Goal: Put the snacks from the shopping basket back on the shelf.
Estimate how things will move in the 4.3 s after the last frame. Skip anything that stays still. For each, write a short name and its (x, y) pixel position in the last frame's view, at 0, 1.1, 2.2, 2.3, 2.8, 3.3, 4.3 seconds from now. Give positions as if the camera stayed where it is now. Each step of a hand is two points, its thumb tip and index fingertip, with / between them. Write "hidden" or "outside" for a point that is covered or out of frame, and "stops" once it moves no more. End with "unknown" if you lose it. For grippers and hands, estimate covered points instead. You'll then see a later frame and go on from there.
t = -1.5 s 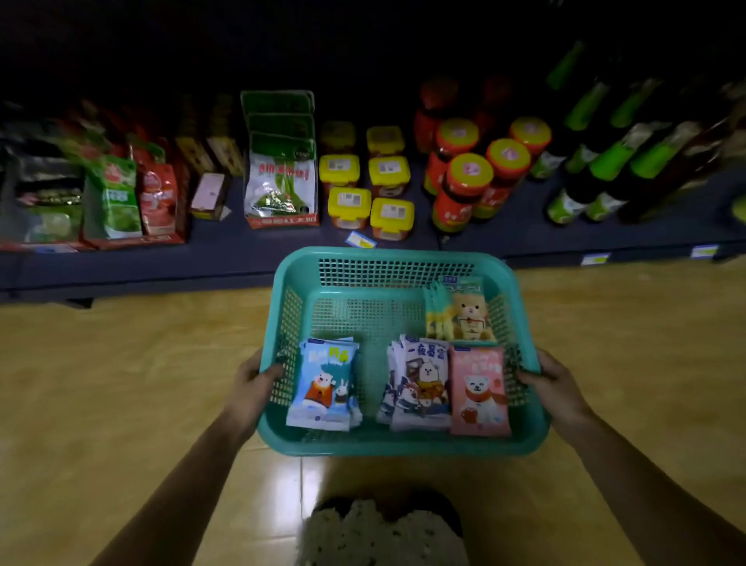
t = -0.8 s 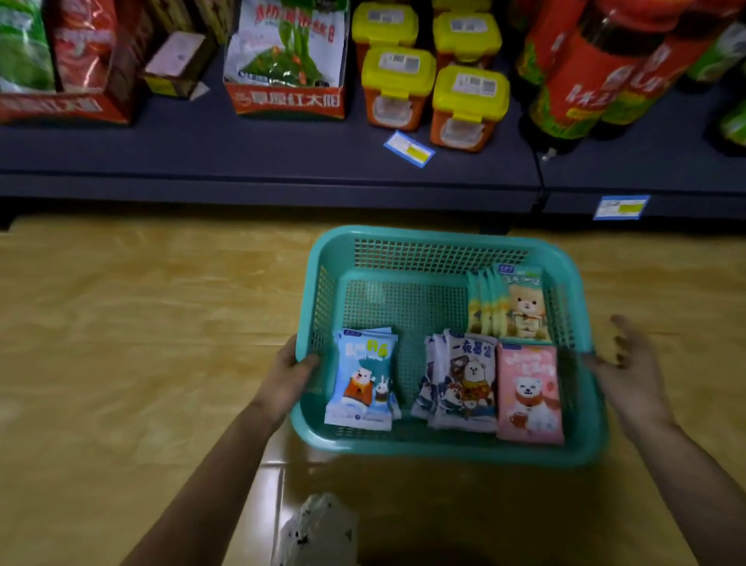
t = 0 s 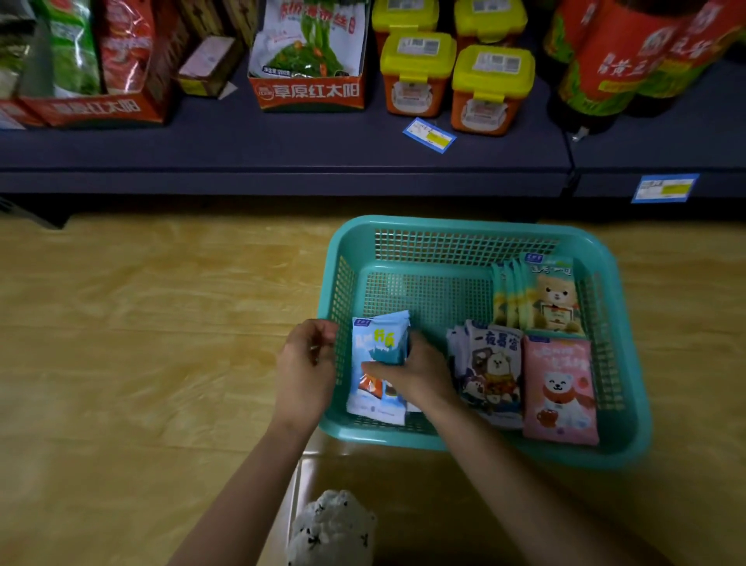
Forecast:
stack of blue snack packets: (379, 368) (508, 322) hidden hidden hidden hidden hidden
left hand: (321, 345)/(339, 334) (413, 341)/(383, 302) unknown
right hand: (358, 365)/(384, 346) (494, 307)/(507, 286) unknown

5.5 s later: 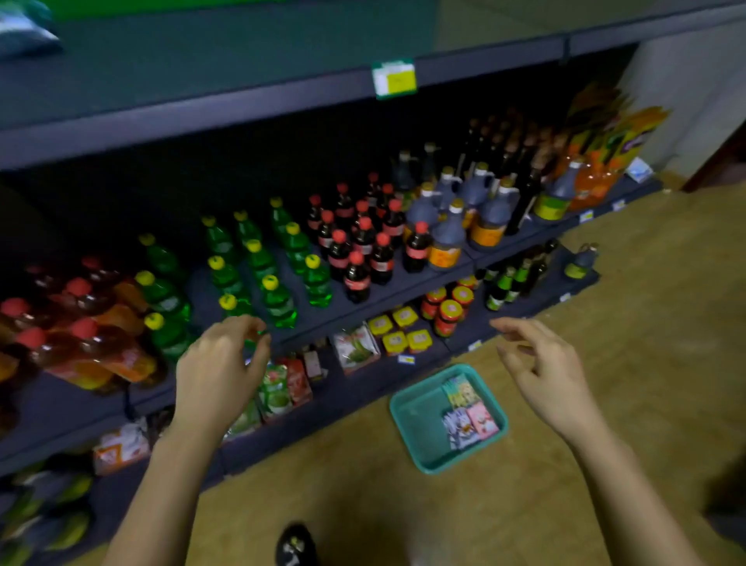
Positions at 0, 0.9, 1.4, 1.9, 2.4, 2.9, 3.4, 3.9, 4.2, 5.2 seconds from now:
stack of purple-white snack packets: (459, 427) (459, 427) (459, 427) (459, 427) (470, 430) (481, 409) (488, 410) (473, 398) (493, 361) (372, 195)
stack of purple-white snack packets: hidden hidden hidden hidden (452, 427) (460, 429) (459, 428) (432, 414) (441, 390) (186, 270)
left hand: (266, 337)/(260, 335) (455, 355)/(451, 352) (451, 406)/(448, 403) (436, 424)/(436, 423) (442, 426)/(447, 430) (467, 427)/(450, 429) (469, 427)/(455, 426) (442, 409)/(423, 409) (458, 382)/(431, 385) (202, 236)/(203, 250)
right hand: (498, 345)/(488, 324) (569, 346)/(553, 336) (498, 384)/(492, 381) (462, 426)/(450, 406) (471, 432)/(459, 418) (483, 412)/(474, 403) (482, 402)/(478, 404) (466, 395)/(461, 389) (486, 360)/(477, 348) (354, 175)/(337, 159)

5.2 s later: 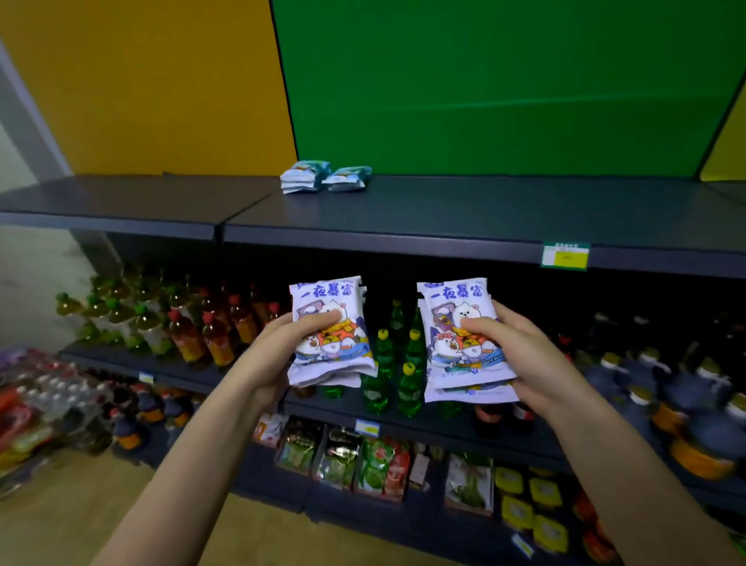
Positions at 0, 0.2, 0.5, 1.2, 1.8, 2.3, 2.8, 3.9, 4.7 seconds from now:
stack of purple-white snack packets: (464, 340) (446, 265) (449, 193) (445, 178) (440, 182) stops
stack of purple-white snack packets: (330, 331) (328, 257) (364, 191) (398, 172) stops
left hand: (342, 319)/(346, 325) (341, 245)/(344, 257) (376, 179)/(378, 188) (407, 158)/(394, 168) (392, 149)/(388, 151) (361, 273)/(353, 272) (439, 450)/(431, 446) outside outside
right hand: (458, 320)/(451, 305) (443, 251)/(439, 242) (445, 182)/(447, 181) (441, 168)/(447, 175) (449, 164)/(452, 162) (491, 288)/(492, 280) (636, 546)/(631, 525) outside outside

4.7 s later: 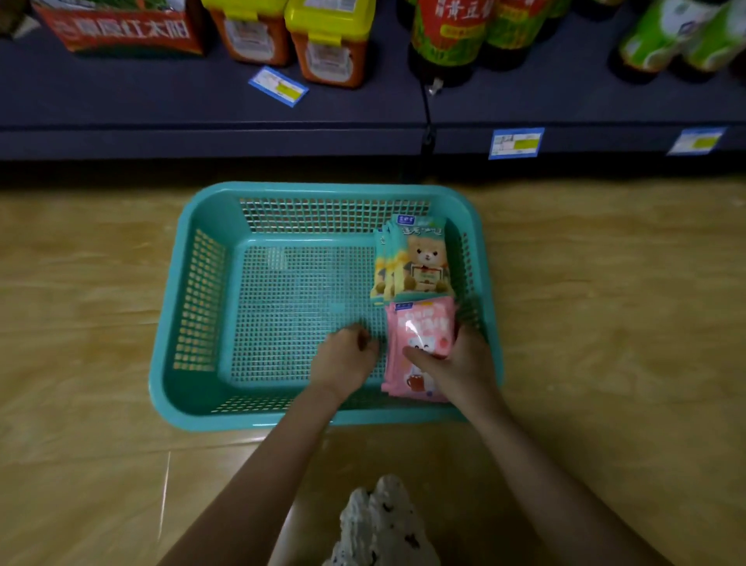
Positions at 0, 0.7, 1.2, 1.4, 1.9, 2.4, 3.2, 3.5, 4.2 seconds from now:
stack of pink snack packets: (421, 347) (516, 328) (496, 319) (515, 269) hidden hidden hidden hidden hidden
stack of pink snack packets: hidden (426, 346) (391, 340) (328, 288) hidden hidden hidden hidden hidden
left hand: (374, 336)/(369, 347) (441, 357)/(418, 347) (405, 356)/(402, 339) (367, 330)/(358, 288) unknown
right hand: (397, 351)/(433, 331) (497, 314)/(511, 300) (485, 308)/(482, 293) (490, 267)/(488, 248) unknown

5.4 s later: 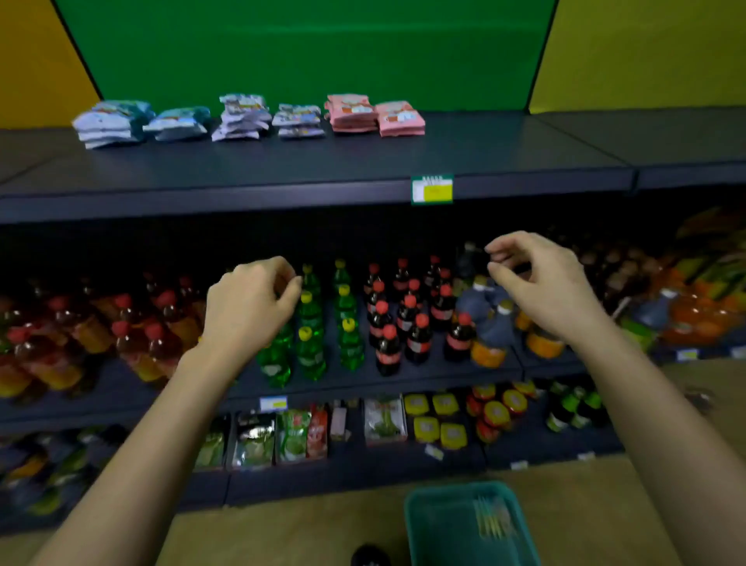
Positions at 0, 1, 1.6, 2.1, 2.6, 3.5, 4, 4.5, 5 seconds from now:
stack of green-yellow snack packets: (498, 517) (498, 517) (498, 517) (496, 517) (512, 515) (525, 521) (563, 452) (691, 298) (556, 224)
stack of green-yellow snack packets: hidden hidden hidden (489, 523) (489, 523) (479, 516) (504, 459) (561, 312) (397, 233)
left hand: (303, 273)/(293, 276) (501, 514)/(496, 513) (466, 526)/(464, 526) (467, 534)/(464, 535) (481, 528)/(471, 524) (490, 520)/(474, 512) (532, 463)/(496, 446) (564, 304)/(571, 315) (403, 222)/(417, 233)
right hand: (491, 261)/(485, 250) (639, 496)/(624, 483) (517, 521)/(516, 513) (490, 520)/(500, 522) (508, 516)/(515, 513) (522, 520)/(524, 517) (563, 451)/(560, 439) (688, 292)/(650, 279) (546, 218)/(528, 218)

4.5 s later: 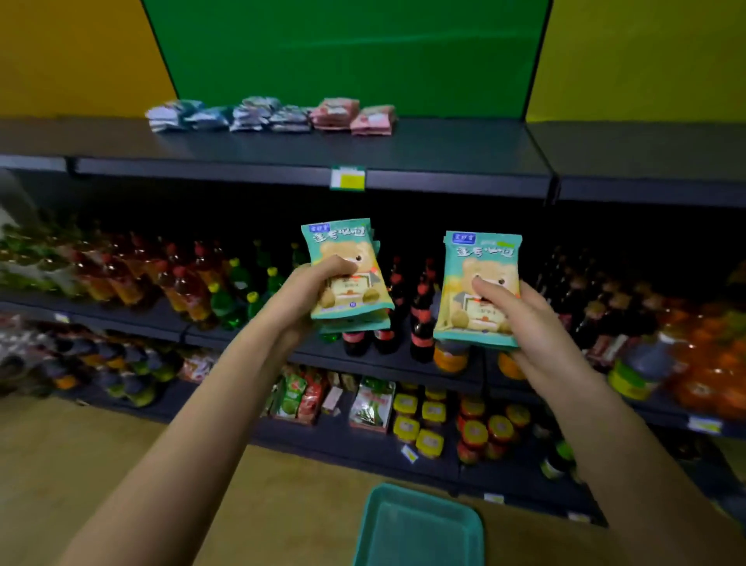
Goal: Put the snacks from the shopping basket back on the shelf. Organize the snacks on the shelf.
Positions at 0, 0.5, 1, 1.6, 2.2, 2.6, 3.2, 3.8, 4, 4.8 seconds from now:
stack of green-yellow snack packets: (478, 288) (359, 199) (380, 122) (464, 82) (469, 118) (441, 102) hidden hidden hidden hidden
stack of green-yellow snack packets: (346, 274) (241, 195) (290, 114) (411, 96) (424, 123) (427, 115) stops
left hand: (353, 269)/(360, 280) (245, 186)/(252, 196) (295, 100)/(296, 107) (418, 84)/(417, 90) (422, 101)/(410, 111) (330, 67)/(331, 72) (135, 102)/(132, 104) (189, 102)/(166, 110) (192, 105)/(169, 109) (182, 95)/(162, 77)
right hand: (474, 281)/(473, 272) (369, 200)/(377, 203) (385, 123)/(399, 130) (470, 84)/(468, 89) (474, 112)/(486, 124) (391, 74)/(393, 75) (210, 99)/(212, 99) (191, 102)/(227, 105) (188, 107)/(223, 107) (169, 115)/(204, 108)

